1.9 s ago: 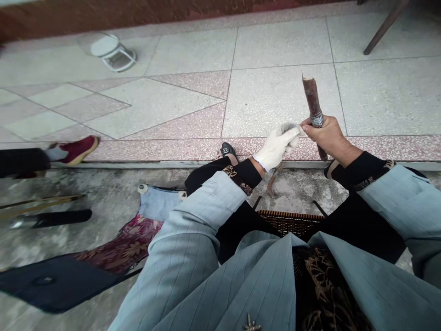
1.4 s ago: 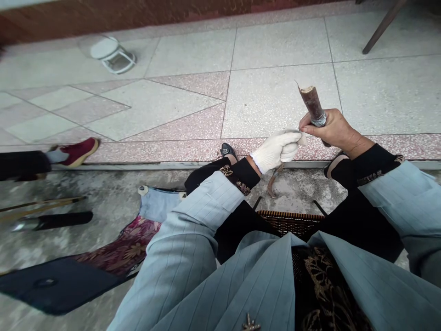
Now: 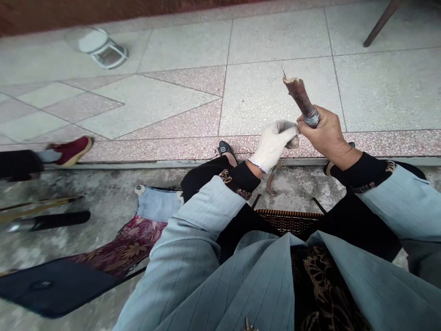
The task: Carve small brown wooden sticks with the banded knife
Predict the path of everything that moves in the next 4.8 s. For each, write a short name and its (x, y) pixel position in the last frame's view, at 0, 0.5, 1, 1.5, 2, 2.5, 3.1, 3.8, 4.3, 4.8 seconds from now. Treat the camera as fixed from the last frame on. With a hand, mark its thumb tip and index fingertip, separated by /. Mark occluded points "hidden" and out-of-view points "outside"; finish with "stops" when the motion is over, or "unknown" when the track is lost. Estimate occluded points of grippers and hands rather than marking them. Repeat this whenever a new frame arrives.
brown wooden stick tool with a metal wire band: (310, 116) (314, 113) (314, 117) (313, 134) (310, 126) (307, 126) (311, 118) (317, 119) (332, 112) (323, 106)
left hand: (300, 126)/(297, 132) (300, 125)/(297, 130) (299, 126)/(299, 126) (295, 140)/(299, 133) (294, 139)/(294, 142) (291, 138)/(293, 138) (302, 128)/(296, 129) (293, 135)/(293, 136) (290, 136)/(292, 137) (295, 139)/(297, 142)
right hand: (299, 123)/(301, 124) (297, 126)/(299, 123) (294, 129)/(301, 131) (295, 142)/(305, 143) (295, 140)/(304, 141) (293, 135)/(297, 136) (296, 128)/(300, 129) (298, 127)/(305, 128) (324, 94)/(322, 103) (315, 110)/(319, 113)

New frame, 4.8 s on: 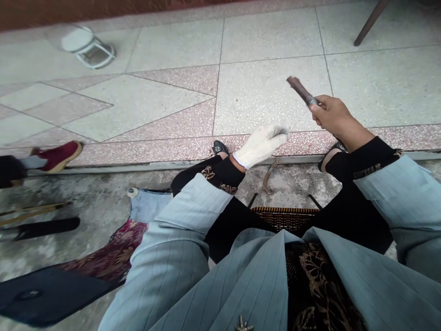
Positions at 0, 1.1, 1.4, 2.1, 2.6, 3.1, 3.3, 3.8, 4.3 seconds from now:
brown wooden stick tool with a metal wire band: (314, 104) (304, 105) (300, 110) (304, 116) (311, 119) (298, 154) (294, 171) (315, 117) (313, 165)
left hand: (286, 138)/(289, 140) (293, 125)/(299, 135) (297, 135)/(296, 139) (285, 134)/(285, 136) (287, 146)/(291, 148) (281, 145)/(282, 149) (279, 142)/(280, 146) (292, 147)/(291, 150) (290, 155)/(290, 159)
right hand: (306, 108)/(310, 110) (300, 93)/(297, 108) (300, 102)/(295, 111) (297, 96)/(297, 111) (303, 100)/(305, 110) (294, 162)/(301, 160) (293, 180)/(306, 177) (304, 123)/(310, 128) (309, 170)/(314, 169)

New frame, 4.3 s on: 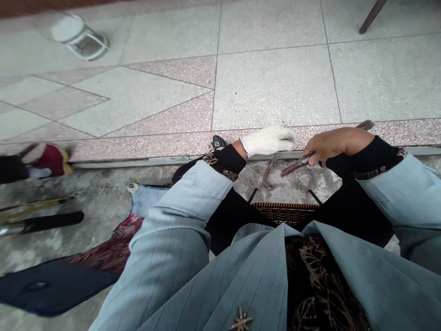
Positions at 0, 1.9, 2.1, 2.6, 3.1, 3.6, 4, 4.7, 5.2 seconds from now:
brown wooden stick tool with a metal wire band: (314, 157) (317, 152) (314, 140) (310, 101) (312, 92) (328, 84) (315, 97) (305, 142) (310, 116)
left hand: (290, 147)/(290, 151) (291, 147)/(289, 150) (293, 139)/(290, 142) (283, 117)/(289, 111) (286, 136)/(296, 125) (290, 127)/(294, 128) (292, 136)/(296, 140) (284, 131)/(284, 133) (292, 138)/(293, 143)
right hand: (310, 162)/(314, 162) (312, 159)/(319, 159) (311, 148)/(315, 150) (300, 104)/(300, 106) (296, 103)/(298, 97) (313, 82)/(310, 87) (310, 103)/(311, 101) (311, 149)/(303, 147) (306, 121)/(306, 113)

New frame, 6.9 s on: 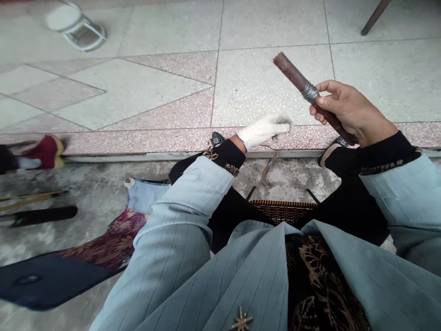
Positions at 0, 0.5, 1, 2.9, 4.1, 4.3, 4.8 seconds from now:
brown wooden stick tool with a metal wire band: (315, 98) (315, 135) (308, 112) (299, 153) (301, 146) (300, 117) (299, 111)
left hand: (292, 129)/(293, 135) (295, 143)/(296, 148) (292, 123)/(292, 130) (282, 141)/(281, 144) (278, 128)/(280, 132) (281, 131)/(282, 134) (286, 143)/(285, 146)
right hand: (312, 100)/(310, 98) (310, 139)/(310, 137) (307, 116)/(301, 114) (301, 151)/(300, 152) (301, 147)/(295, 143) (298, 121)/(294, 117) (300, 117)/(294, 112)

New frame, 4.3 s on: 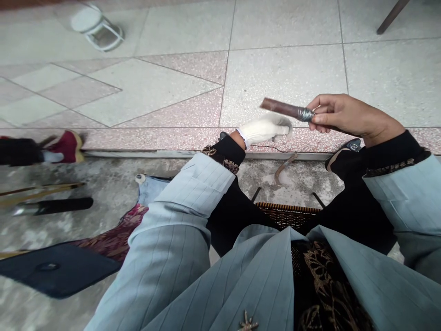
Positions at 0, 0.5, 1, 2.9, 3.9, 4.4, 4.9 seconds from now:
brown wooden stick tool with a metal wire band: (310, 116) (309, 110) hidden (309, 152) (319, 150) (313, 103) (317, 153)
left hand: (289, 131)/(290, 134) (293, 143)/(292, 147) (286, 134)/(288, 137) (290, 141)/(290, 144) (286, 137)/(286, 140) (299, 135)/(298, 139) (293, 142)/(293, 144)

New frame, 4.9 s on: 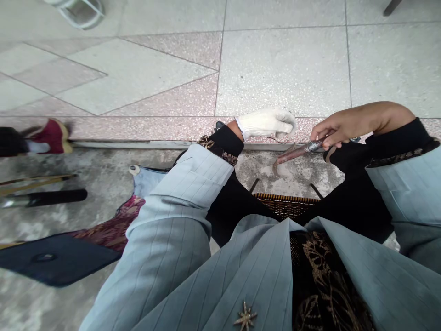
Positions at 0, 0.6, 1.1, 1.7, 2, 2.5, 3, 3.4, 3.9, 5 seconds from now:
brown wooden stick tool with a metal wire band: (317, 144) (325, 84) (313, 136) (320, 117) (321, 107) (325, 84) (312, 141) (319, 87) hidden (313, 134)
left hand: (293, 132)/(292, 135) (305, 119)/(296, 127) (284, 116)/(284, 121) (292, 133)/(291, 138) (293, 133)/(293, 138) (298, 129)/(297, 134) (295, 135)/(296, 137) (298, 129)/(296, 134) (287, 132)/(288, 135) (295, 128)/(294, 134)
right hand: (321, 144)/(317, 142) (327, 92)/(325, 84) (313, 133)/(307, 130) (311, 122)/(315, 121) unknown

